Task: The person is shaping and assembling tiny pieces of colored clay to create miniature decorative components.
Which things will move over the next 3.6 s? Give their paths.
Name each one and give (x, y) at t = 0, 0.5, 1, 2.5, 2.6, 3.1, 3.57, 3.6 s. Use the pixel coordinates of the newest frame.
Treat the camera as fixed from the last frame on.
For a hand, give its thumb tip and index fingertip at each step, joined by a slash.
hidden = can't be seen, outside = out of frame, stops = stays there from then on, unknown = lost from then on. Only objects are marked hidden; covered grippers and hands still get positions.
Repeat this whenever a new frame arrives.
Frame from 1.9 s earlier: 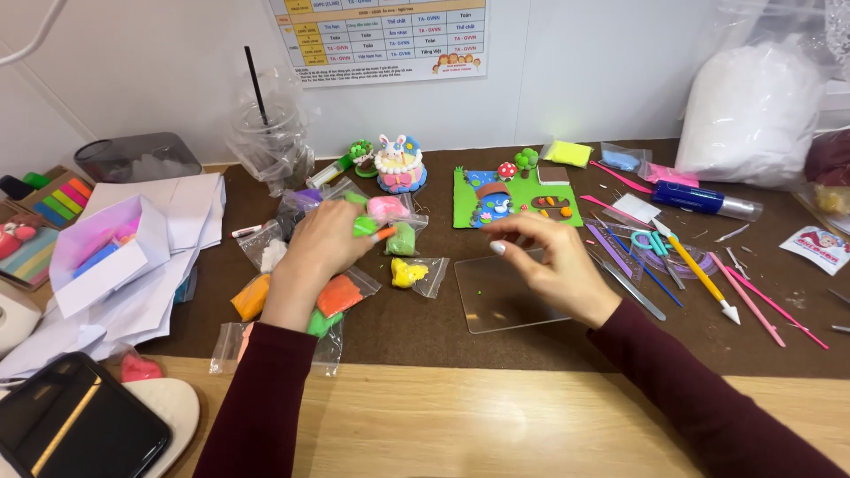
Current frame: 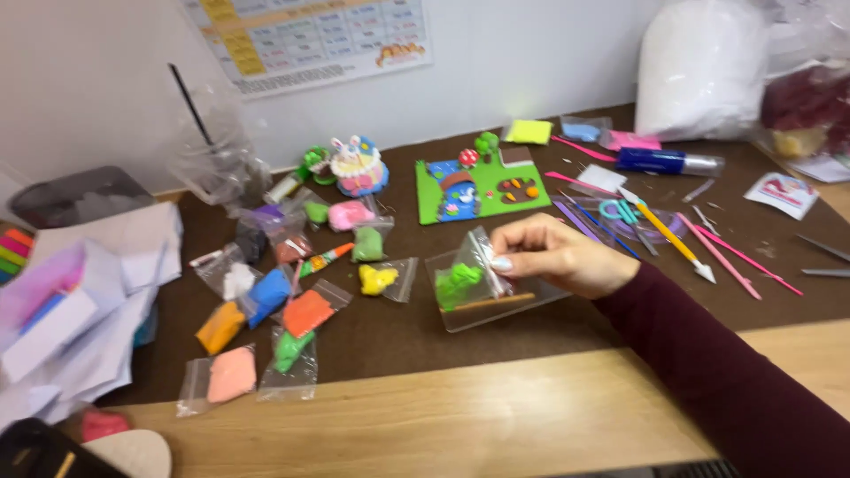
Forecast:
small zip bag of bright green clay: (462, 278) (491, 291) (500, 300) (486, 255) stops
right hand: (495, 269)/(495, 281) (499, 276)/(515, 286) (468, 292)/(485, 292) (499, 278)/(510, 288) (502, 279)/(507, 287) (489, 288)/(499, 291) (484, 280)/(498, 283) (487, 280)/(499, 285)

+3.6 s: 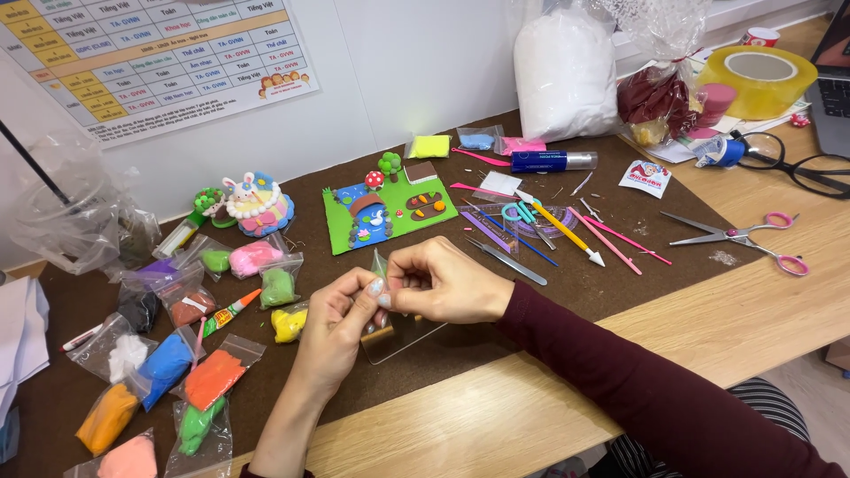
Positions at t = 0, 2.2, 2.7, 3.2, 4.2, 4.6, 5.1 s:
small zip bag of bright green clay: (380, 270) (378, 299) (394, 289) (390, 285) (395, 256) (376, 260) (384, 266)
right hand: (385, 299)/(398, 302) (393, 278)/(405, 304) (405, 273)/(413, 297) (410, 273)/(416, 296) (424, 248)/(431, 268) (427, 244)/(416, 238) (416, 259)/(406, 259)

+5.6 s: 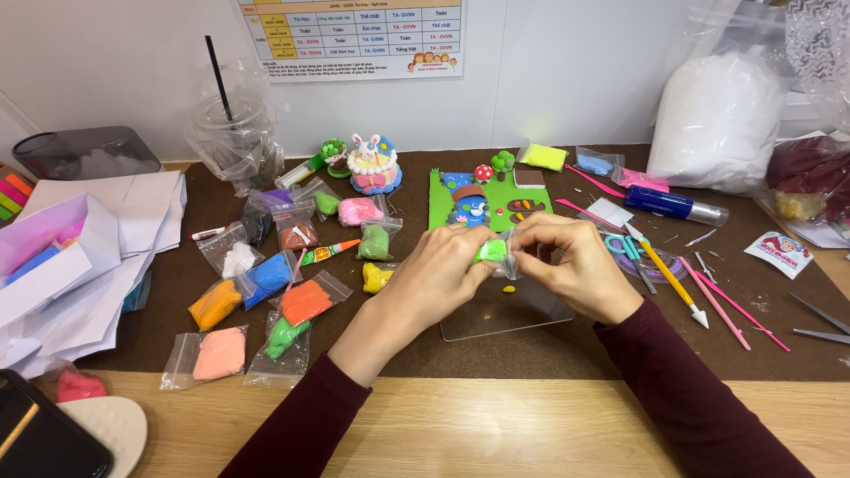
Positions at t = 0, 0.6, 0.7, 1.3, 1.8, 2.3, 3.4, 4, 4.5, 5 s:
small zip bag of bright green clay: (493, 252) (443, 232) (439, 235) (416, 252) stops
left hand: (490, 266)/(494, 248) (445, 267)/(446, 225) (482, 270)/(488, 233) (520, 264)/(534, 257) (502, 258)/(498, 261) (507, 258)/(514, 262) (518, 255)/(527, 263) (521, 259)/(527, 263) stops
right hand: (512, 255)/(512, 258) (555, 258)/(545, 254) (549, 260)/(541, 259) (540, 265)/(526, 271) (544, 257)/(532, 264) (545, 256)/(530, 256) (523, 266)/(523, 260) (531, 261)/(526, 256) (540, 256)/(530, 243) (530, 265)/(528, 254)

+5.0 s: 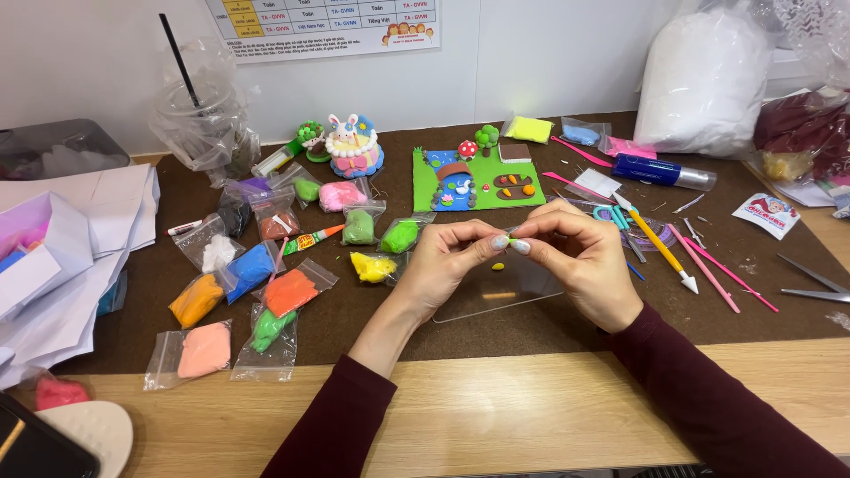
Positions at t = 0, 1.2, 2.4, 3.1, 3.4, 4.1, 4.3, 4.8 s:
tiny yellow clay oval: (498, 266) (498, 266) (498, 266) (498, 266) (500, 259) (504, 244) (505, 239) (515, 238)
left hand: (508, 241)/(515, 242) (507, 234)/(512, 237) (503, 226)/(512, 237) (500, 222)/(504, 226) (490, 266)/(493, 242) (504, 259)/(508, 251) (504, 248)/(504, 233) (514, 246)/(513, 233)
right hand: (517, 242)/(515, 230) (512, 248)/(506, 219) (508, 247)/(507, 220) (516, 241)/(513, 232) (521, 246)/(522, 237) (526, 236)/(524, 227) stops

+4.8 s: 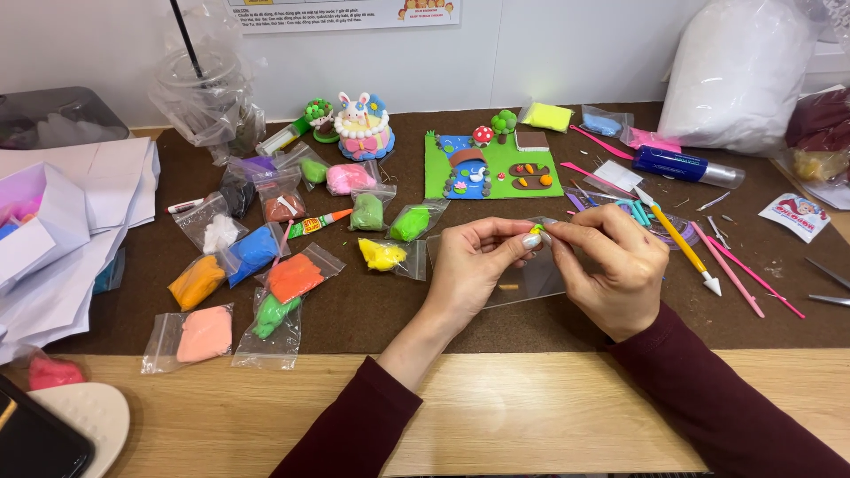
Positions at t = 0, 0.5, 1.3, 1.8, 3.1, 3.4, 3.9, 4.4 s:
tiny yellow clay oval: (535, 231) (526, 232) (514, 246) (507, 255) stops
small green clay strip: (539, 226) (543, 223) (524, 238) (496, 220) (474, 278) stops
left hand: (534, 239)/(532, 226) (525, 242)/(525, 230) (518, 230)/(525, 244) (490, 216)/(502, 222) (470, 198)/(477, 201) (486, 213)/(488, 214) (490, 215)/(492, 226) (490, 214)/(496, 213)
right hand: (555, 226)/(549, 229) (558, 225)/(553, 224) (535, 240)/(530, 235) (507, 220)/(502, 213) (518, 216)/(506, 204) (509, 220)/(502, 204) (500, 235)/(487, 213) (530, 203)/(524, 172)

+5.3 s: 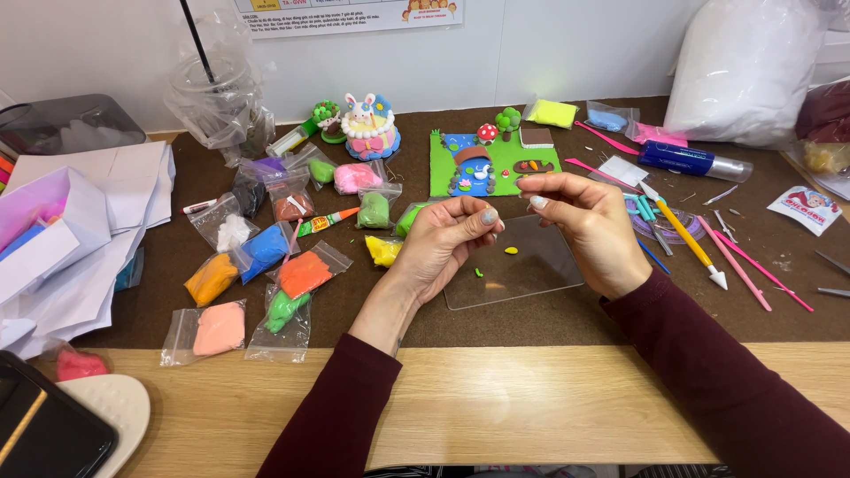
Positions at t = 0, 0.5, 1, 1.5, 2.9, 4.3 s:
tiny green clay sliver: hidden (505, 190) (504, 213) hidden (513, 214) (508, 210)
left hand: (492, 212)/(497, 210) (500, 210)/(503, 212) (501, 203)/(514, 205) (495, 202)/(501, 200) (484, 190)/(506, 210) (500, 200)/(506, 200)
right hand: (532, 204)/(524, 180) (500, 225)/(503, 186) (504, 216)/(510, 188) (503, 219)/(508, 192) (512, 213)/(512, 219) (510, 214)/(511, 196)

